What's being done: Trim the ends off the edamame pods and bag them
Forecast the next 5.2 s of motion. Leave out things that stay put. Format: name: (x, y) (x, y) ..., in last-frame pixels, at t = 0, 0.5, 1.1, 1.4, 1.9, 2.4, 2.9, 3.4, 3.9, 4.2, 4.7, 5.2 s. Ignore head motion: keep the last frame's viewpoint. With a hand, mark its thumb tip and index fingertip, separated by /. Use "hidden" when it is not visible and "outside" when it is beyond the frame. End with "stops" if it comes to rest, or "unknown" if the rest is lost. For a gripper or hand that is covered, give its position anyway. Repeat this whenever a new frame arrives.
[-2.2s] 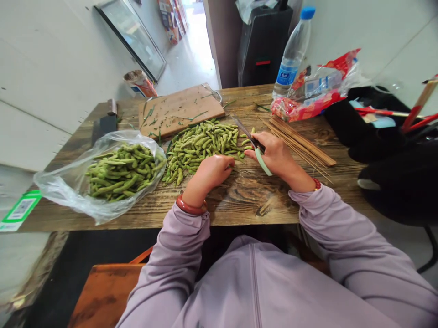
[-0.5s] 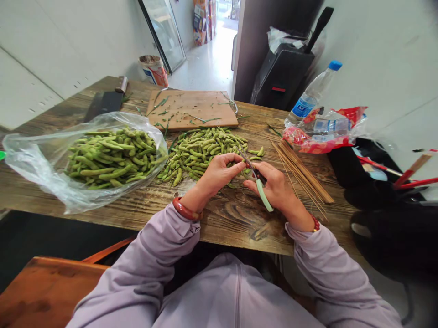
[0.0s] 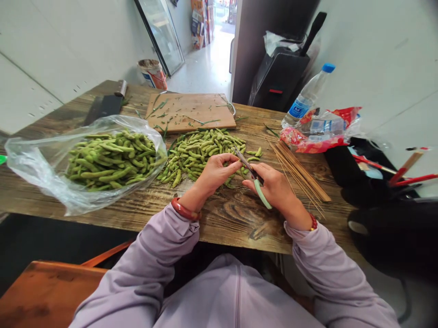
scissors with pale green handles: (253, 174) (254, 171) (253, 172) (256, 172) (254, 173) (260, 166) (260, 167) (259, 167) (257, 168) (254, 172) stops
handful of green edamame pods: hidden (230, 157) (229, 168) (232, 171) (230, 161) (221, 164) (222, 162) (224, 161) (226, 160) (229, 163) (232, 165) (232, 165)
left hand: (246, 163)/(242, 168) (238, 157)/(234, 158) (242, 159)/(238, 160) (246, 161)/(241, 163) (241, 156)/(235, 158) (229, 149)/(225, 155) (234, 167)/(231, 169) (232, 169)/(232, 170) (241, 160)/(236, 164) (245, 163)/(242, 167) (251, 165)/(245, 171) (250, 166)/(245, 169)
right hand: (243, 182)/(245, 169) (242, 181)/(247, 162) (241, 184)/(246, 162) (243, 180)/(247, 166) (243, 180)/(247, 167) (249, 173)/(253, 161) (249, 172)/(252, 161) (249, 173)/(252, 160) (244, 180)/(249, 161) (241, 183)/(246, 164) (240, 185)/(244, 165) (241, 182)/(245, 168)

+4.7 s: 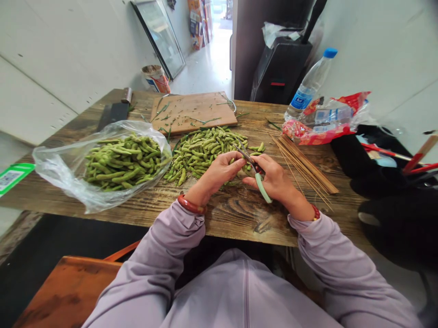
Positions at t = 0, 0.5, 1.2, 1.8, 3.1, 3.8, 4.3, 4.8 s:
scissors with pale green handles: (255, 169) (255, 169) (255, 168) (255, 166) (266, 159) (267, 162) (256, 168) (252, 170)
handful of green edamame pods: (233, 160) (233, 161) (224, 154) (228, 157) (155, 145) hidden hidden hidden
left hand: (251, 160)/(246, 166) (250, 161)/(246, 164) (240, 152)/(233, 154) (244, 153)/(237, 156) (166, 147)/(166, 141) (238, 156)/(235, 157) (240, 158)/(241, 161) (243, 164)/(245, 168)
right hand: (242, 180)/(245, 160) (243, 177)/(247, 163) (242, 178)/(247, 160) (245, 173)/(248, 161) (254, 162)/(257, 153) (253, 162)/(255, 154) (244, 176)/(246, 159) (241, 182)/(243, 163)

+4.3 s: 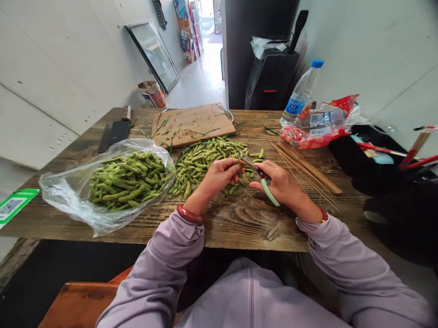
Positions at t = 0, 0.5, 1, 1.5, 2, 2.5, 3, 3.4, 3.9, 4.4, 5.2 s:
left hand: (245, 167)/(246, 170) (248, 173)/(250, 176) (248, 172)/(249, 172) (244, 168)/(241, 166) (243, 167)/(238, 164) (247, 167)/(245, 170) (252, 171)/(244, 170) (256, 173)/(249, 174) (246, 169)/(242, 170) (240, 178)/(242, 179) (244, 167)/(240, 164)
right hand: (250, 184)/(250, 167) (247, 190)/(247, 171) (249, 187)/(250, 174) (250, 181)/(253, 166) (247, 186)/(249, 169) (249, 186)/(248, 169) (247, 188)/(248, 170) (246, 188)/(247, 171) (248, 185)/(249, 172) (254, 174)/(257, 163) (250, 183)/(252, 166)

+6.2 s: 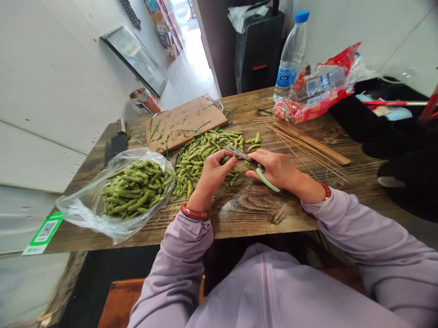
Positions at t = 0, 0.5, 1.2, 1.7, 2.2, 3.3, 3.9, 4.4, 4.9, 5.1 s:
handful of green edamame pods: (225, 159) (221, 152) (224, 153) (223, 154) hidden (220, 153) (219, 158) (224, 162) (230, 170) (225, 162)
left hand: (239, 159)/(238, 160) (231, 153)/(225, 153) (234, 154)/(228, 155) (232, 154)/(227, 155) (228, 155)/(229, 158) (226, 153)/(220, 153) (232, 157)/(231, 154) (238, 160)/(241, 161) (236, 162)/(237, 166) (240, 162)/(235, 163)

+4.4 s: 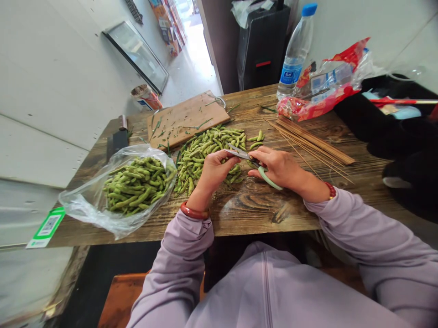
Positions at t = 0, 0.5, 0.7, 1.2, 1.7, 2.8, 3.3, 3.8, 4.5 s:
handful of green edamame pods: (225, 159) (232, 168) (226, 159) (228, 160) (225, 159) (228, 155) (231, 152) (222, 157) (225, 160)
left hand: (240, 158)/(243, 159) (238, 160)/(239, 164) (242, 159)/(236, 161) (247, 159)/(244, 160) (243, 159)/(242, 159) (233, 151)/(230, 152) (233, 150)/(231, 153) (234, 156)/(232, 157) (240, 161)/(237, 161)

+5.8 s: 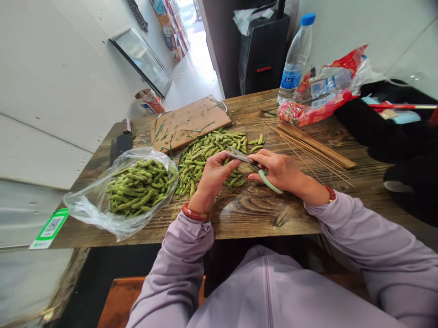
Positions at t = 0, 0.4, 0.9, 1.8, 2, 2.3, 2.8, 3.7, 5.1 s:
left hand: (245, 161)/(240, 160) (244, 159)/(244, 160) (247, 161)/(247, 160) (234, 155)/(229, 154) (234, 155)/(229, 154) (238, 156)/(232, 158) (223, 147)/(221, 155) (230, 169)/(235, 169) (238, 159)/(235, 159)

